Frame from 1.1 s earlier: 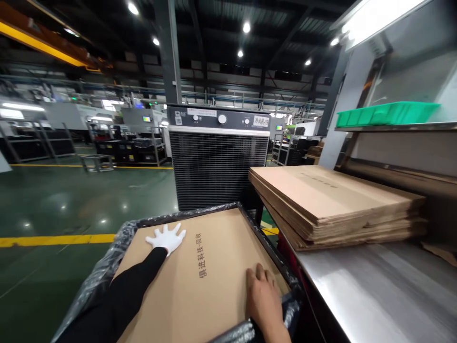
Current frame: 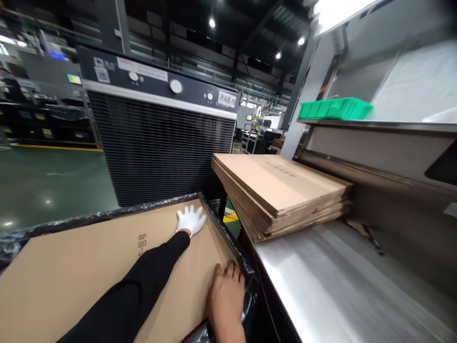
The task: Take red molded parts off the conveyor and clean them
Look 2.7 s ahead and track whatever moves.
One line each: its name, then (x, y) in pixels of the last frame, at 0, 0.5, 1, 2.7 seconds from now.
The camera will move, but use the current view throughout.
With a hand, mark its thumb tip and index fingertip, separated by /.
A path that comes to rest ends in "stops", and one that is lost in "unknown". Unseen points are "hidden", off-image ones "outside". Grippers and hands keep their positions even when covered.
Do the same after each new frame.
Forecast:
printed cardboard liner sheet: (121, 267) (122, 263) (126, 260) (119, 291)
left hand: (205, 217)/(200, 208) (206, 216)/(202, 207) (205, 216)/(201, 207) (66, 298)/(72, 271)

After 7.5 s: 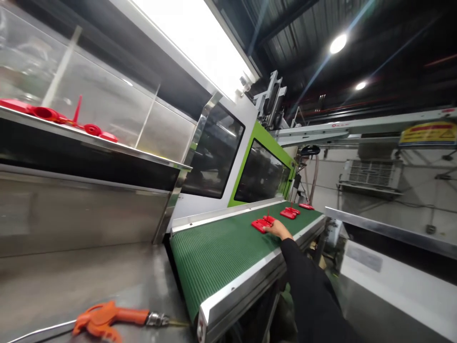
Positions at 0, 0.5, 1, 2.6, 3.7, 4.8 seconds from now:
red molded part pair with sprue: hidden (240, 216) outside outside outside outside

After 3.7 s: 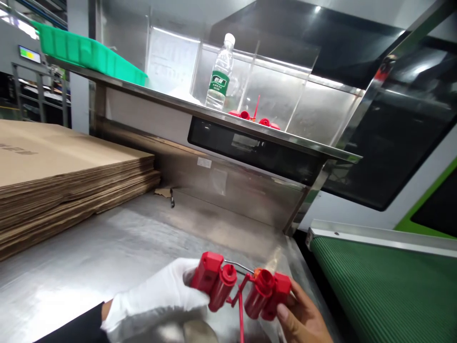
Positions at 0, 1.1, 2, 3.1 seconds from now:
red molded part pair with sprue: (241, 288) (238, 269) (238, 271) (223, 313)
left hand: (216, 302)/(223, 297) (209, 273)/(221, 272) (215, 267)/(226, 270) (206, 287)/(209, 274)
right hand: (280, 304)/(277, 277) (287, 316)/(281, 270) (290, 299)/(275, 268) (274, 334)/(264, 306)

